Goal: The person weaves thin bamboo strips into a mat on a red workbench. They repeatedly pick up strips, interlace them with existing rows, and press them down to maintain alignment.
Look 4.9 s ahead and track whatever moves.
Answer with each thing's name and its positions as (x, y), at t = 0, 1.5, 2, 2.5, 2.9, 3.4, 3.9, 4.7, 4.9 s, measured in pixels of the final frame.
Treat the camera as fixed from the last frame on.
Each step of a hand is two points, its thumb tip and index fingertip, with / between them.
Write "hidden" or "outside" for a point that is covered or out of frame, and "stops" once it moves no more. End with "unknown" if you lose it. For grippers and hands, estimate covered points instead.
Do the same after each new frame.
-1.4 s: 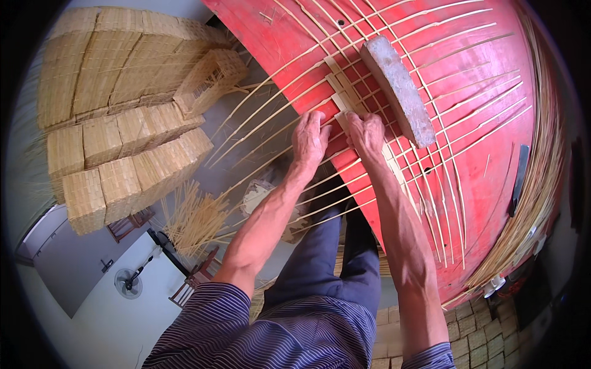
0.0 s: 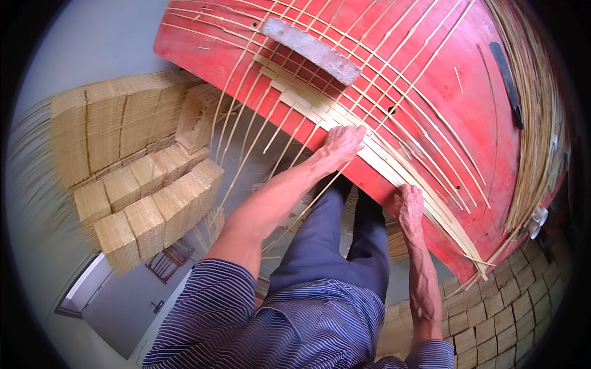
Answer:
wide flat bamboo strip: (392, 180) (382, 169) (384, 171) (382, 171) (380, 166) (380, 161) (389, 173) (386, 172) (384, 170)
left hand: (362, 146)/(357, 137) (361, 144)/(354, 134) (342, 152)/(336, 148) (337, 150)/(336, 144) (337, 151)/(336, 144) (340, 153)/(340, 144) (349, 152)/(344, 147) (355, 148)/(349, 144) (355, 148)/(349, 144)
right hand: (398, 198)/(404, 191) (379, 169)/(381, 177) (376, 165)/(378, 175) (375, 165)/(378, 174) (376, 160)/(385, 169) (361, 133)/(363, 139) (387, 163)/(393, 167) (370, 160)/(367, 167) (364, 159)/(362, 165)

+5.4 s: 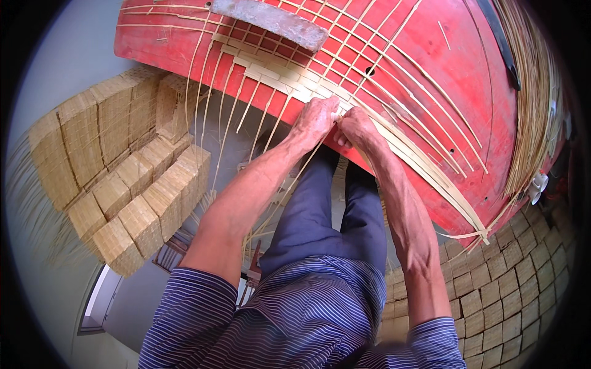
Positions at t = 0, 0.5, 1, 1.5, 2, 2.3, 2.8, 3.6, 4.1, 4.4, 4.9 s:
wide flat bamboo strip: (362, 148) (366, 155) (390, 159) (397, 158) (396, 161) (394, 158) (397, 171) (401, 181) (422, 182) stops
left hand: (337, 117)/(331, 112) (337, 111)/(330, 112) (334, 120)/(327, 109) (383, 146)/(377, 142) (383, 146)/(380, 140) (383, 147)/(381, 141) (382, 145)/(381, 142) (375, 143)/(369, 142) stops
right hand: (333, 119)/(337, 132) (339, 121)/(340, 132) (415, 183)/(420, 192) (411, 173)/(412, 181) (408, 170)/(407, 177) (396, 161)/(393, 167) (389, 157)/(385, 165) (407, 195)/(409, 194) (451, 214)/(451, 216) (451, 218)/(450, 219) (450, 210)/(449, 212)

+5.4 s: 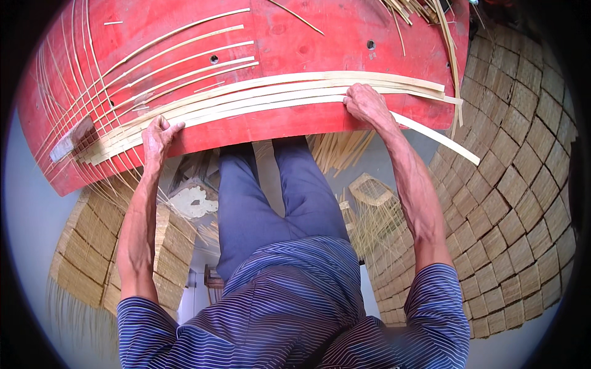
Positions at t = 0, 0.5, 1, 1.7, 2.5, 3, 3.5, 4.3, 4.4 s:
wide flat bamboo strip: (251, 109) (249, 110) (257, 108) (283, 105) (282, 104) (245, 112) (206, 120) (132, 156) (132, 156)
left hand: (181, 124)/(165, 134) (181, 124)/(165, 133) (181, 124)/(166, 133) (176, 125)/(163, 134) (178, 125)/(163, 134) (181, 128)/(168, 136) (193, 123)/(176, 127) (185, 155)/(188, 149) (166, 155)/(168, 143)
right hand: (349, 99)/(353, 101) (344, 98)/(346, 97) (382, 103)/(386, 104) (403, 99)/(407, 102) (402, 98)/(406, 102) (403, 103)/(405, 103) (411, 95)/(417, 97) (146, 154)/(126, 140) (147, 150)/(123, 137)

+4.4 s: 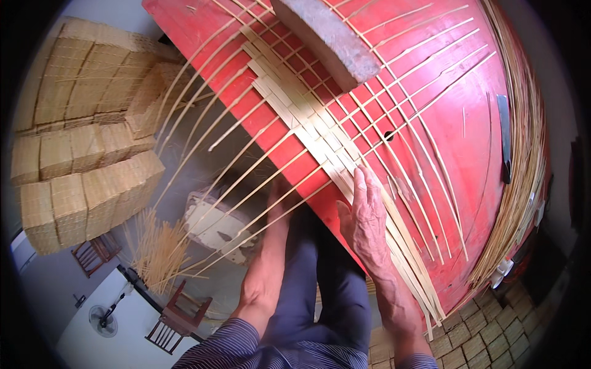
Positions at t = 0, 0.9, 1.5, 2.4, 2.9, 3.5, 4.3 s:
wide flat bamboo strip: (362, 210) (374, 216) (386, 219) (388, 219) (405, 242) (397, 238) (400, 236)
partly woven bamboo mat: (314, 122) (306, 116) (295, 105) (285, 97) (316, 117) (325, 106) (325, 106)
wide flat bamboo strip: (386, 198) (386, 198) hidden hidden (399, 229) (403, 237) (402, 215)
left hand: (271, 180)/(281, 171) (240, 115)/(259, 107) (283, 66)/(279, 66) (479, 297)/(469, 294) (400, 225)/(393, 224) (398, 237)/(397, 228) (396, 220)/(391, 208)
right hand: (341, 207)/(357, 171) (336, 168)/(344, 149) (338, 145)/(337, 148) (336, 150)/(338, 146) (409, 245)/(386, 250) (400, 253)/(398, 242) (399, 238)/(387, 239)

